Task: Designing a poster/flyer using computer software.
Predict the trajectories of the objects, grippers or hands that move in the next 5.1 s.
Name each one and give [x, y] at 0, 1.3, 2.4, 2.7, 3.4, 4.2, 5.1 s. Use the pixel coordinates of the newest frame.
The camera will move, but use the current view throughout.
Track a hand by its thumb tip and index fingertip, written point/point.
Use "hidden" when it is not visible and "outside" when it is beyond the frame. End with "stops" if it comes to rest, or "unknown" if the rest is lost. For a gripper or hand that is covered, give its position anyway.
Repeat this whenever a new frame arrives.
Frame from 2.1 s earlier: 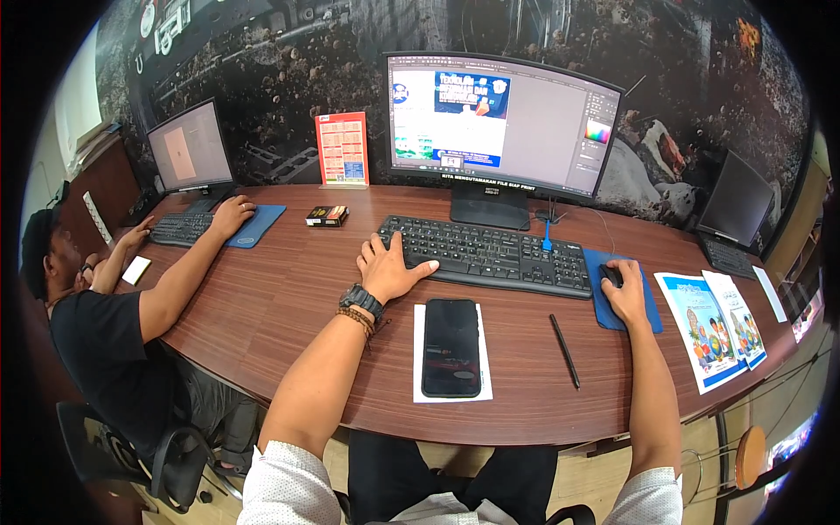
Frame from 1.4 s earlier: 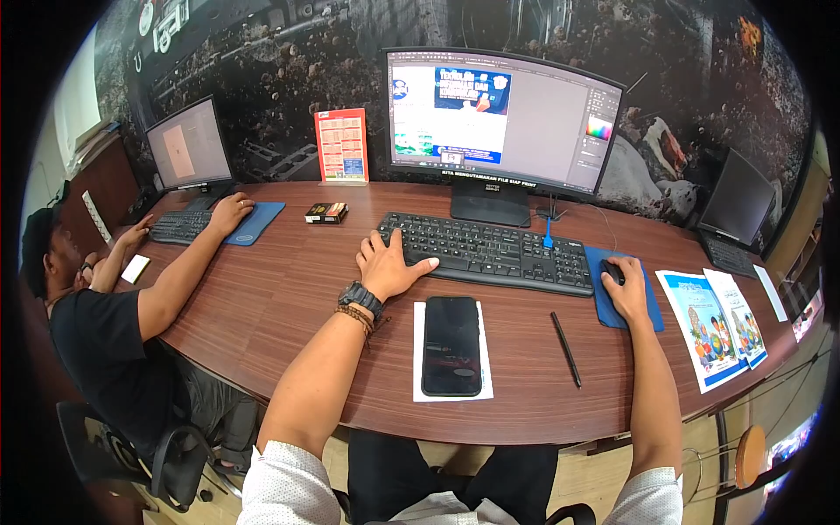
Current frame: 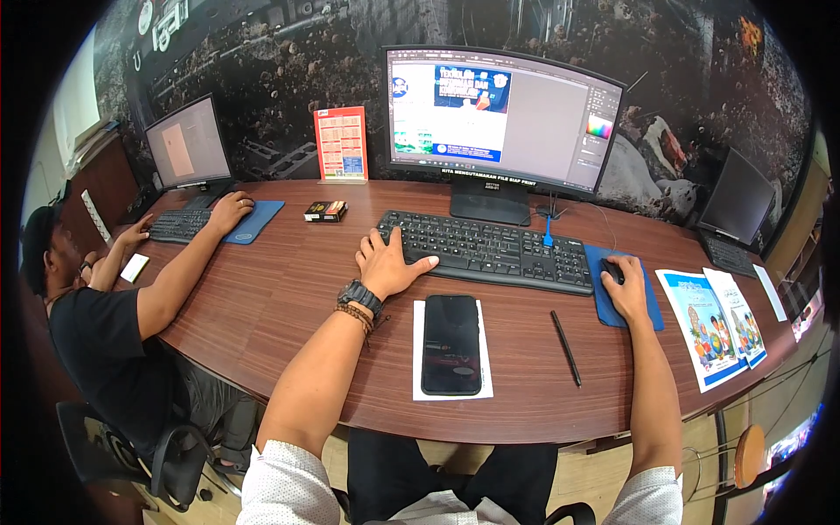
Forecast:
left hand: [436, 262]/[394, 230] [433, 263]/[411, 237] [434, 258]/[411, 230] [435, 258]/[411, 232] [430, 254]/[407, 234] [422, 252]/[390, 246] [422, 253]/[393, 232]

